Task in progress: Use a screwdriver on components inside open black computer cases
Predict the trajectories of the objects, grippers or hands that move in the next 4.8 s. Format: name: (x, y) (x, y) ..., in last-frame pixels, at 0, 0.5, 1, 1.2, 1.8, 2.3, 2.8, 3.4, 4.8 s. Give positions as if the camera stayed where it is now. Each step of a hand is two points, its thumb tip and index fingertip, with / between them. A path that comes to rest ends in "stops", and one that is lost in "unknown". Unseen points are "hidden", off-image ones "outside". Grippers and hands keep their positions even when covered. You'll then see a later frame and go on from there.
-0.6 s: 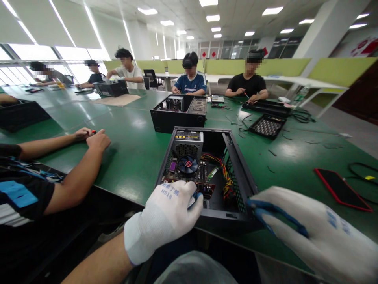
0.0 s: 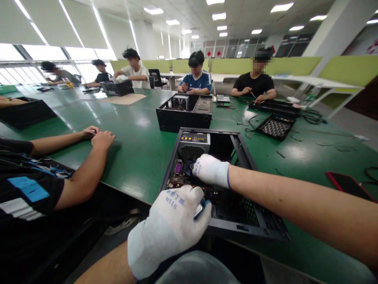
black computer case with yellow-labelled power supply: (216, 181) (215, 184) (215, 184) (215, 184) (215, 184) (215, 184) (215, 184) (215, 184) (196, 170)
dark CPU cooler fan with red center: (191, 168) (216, 155) (219, 149) (227, 152) (232, 155) (234, 156) (234, 155) (235, 156) (204, 147)
left hand: (206, 202)/(199, 203) (207, 204)/(202, 200) (203, 206)/(200, 205) (198, 203)/(204, 201) (196, 176)/(198, 164) (194, 179)/(197, 169) (195, 174)/(196, 168) (195, 173)/(197, 168) (198, 171)/(191, 176)
right hand: (199, 175)/(200, 176) (219, 166)/(218, 165) (212, 150)/(219, 150) (220, 151)/(223, 153) (223, 155)/(226, 157) (224, 157)/(225, 156) (223, 158)/(225, 155) (223, 158)/(225, 155) (236, 166)/(237, 150)

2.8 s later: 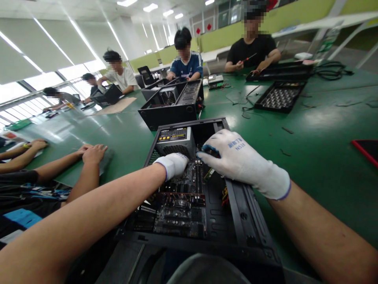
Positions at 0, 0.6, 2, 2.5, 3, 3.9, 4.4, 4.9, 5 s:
black computer case with yellow-labelled power supply: (192, 189) (192, 189) (173, 174) (114, 167) (80, 151) stops
large black computer case with orange cables: (172, 104) (172, 104) (172, 104) (172, 104) (171, 110) (181, 121) (195, 159) (213, 195) (214, 195)
dark CPU cooler fan with red center: (207, 151) (206, 152) (159, 152) hidden hidden hidden hidden hidden hidden
left hand: (183, 174)/(186, 166) (183, 173)/(186, 167) (152, 184)/(152, 188) (133, 188)/(142, 185) (163, 192)/(162, 187) (160, 190)/(162, 189) (146, 212)/(145, 216) (162, 234)/(154, 240) (164, 243)/(155, 247)
right hand: (198, 155)/(205, 150) (198, 156)/(204, 150) (217, 161)/(220, 141) (122, 144)/(131, 138) (166, 118)/(167, 110) (175, 128)/(184, 121) (197, 195)/(202, 184) (231, 267)/(233, 264) (231, 257)/(241, 275)

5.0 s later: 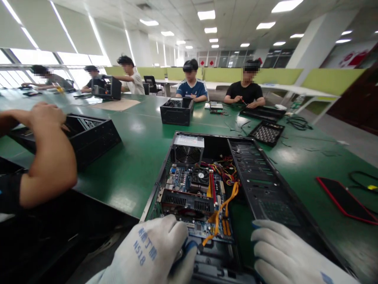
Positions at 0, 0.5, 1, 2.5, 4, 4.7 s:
small black CPU cooler fan: (201, 177) (201, 177) (204, 172) (252, 160) (255, 162) (255, 162)
left hand: (193, 243)/(184, 246) (193, 243)/(186, 242) (187, 245)/(181, 247) (202, 187)/(199, 179) (196, 188)/(196, 180) (196, 188)/(196, 179)
right hand: (249, 259)/(258, 276) (207, 191)/(211, 177) (207, 183)/(209, 169) (242, 161)/(238, 155) (242, 166)/(235, 159) (242, 166)/(236, 161)

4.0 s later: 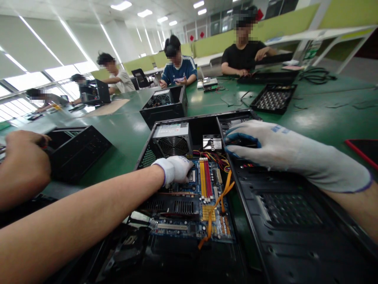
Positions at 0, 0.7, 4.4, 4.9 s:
small black computer case with green motherboard: (165, 106) (165, 106) (160, 112) (166, 135)
right hand: (228, 149)/(224, 141) (228, 150)/(224, 143) (159, 117)/(161, 111) (161, 141)/(175, 138)

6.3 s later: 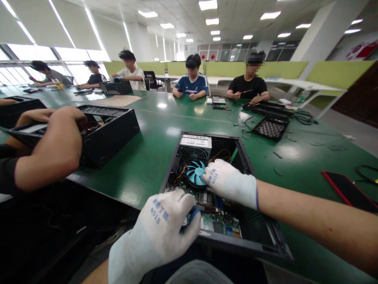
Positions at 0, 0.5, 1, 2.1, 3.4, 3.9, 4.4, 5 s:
CPU cooler with turquoise fan: (198, 174) (206, 172) (224, 157) (222, 158) (221, 157) (223, 157) stops
left hand: (196, 212)/(190, 215) (196, 213)/(190, 216) (197, 212)/(191, 214) (208, 190)/(207, 180) (201, 182)/(203, 175) (201, 181)/(204, 174) (199, 183)/(202, 176) (200, 185)/(203, 174)
right hand: (209, 186)/(209, 183) (210, 189)/(211, 188) (220, 168)/(224, 168) (221, 158)/(226, 159) stops

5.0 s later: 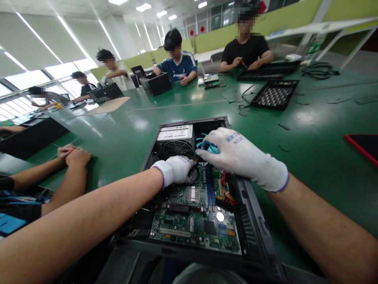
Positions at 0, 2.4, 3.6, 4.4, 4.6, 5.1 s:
black computer case with perforated panel: (155, 84) (155, 84) (155, 84) (192, 113) (192, 112) (201, 131)
CPU cooler with turquoise fan: (207, 145) outside outside hidden hidden hidden
left hand: (189, 180)/(192, 167) (158, 195)/(162, 189) (160, 191)/(162, 193) stops
right hand: (198, 152)/(206, 148) (150, 164)/(150, 155) (206, 175)/(208, 161) (198, 118)/(202, 102) (195, 116)/(200, 106) (185, 149)/(194, 140)

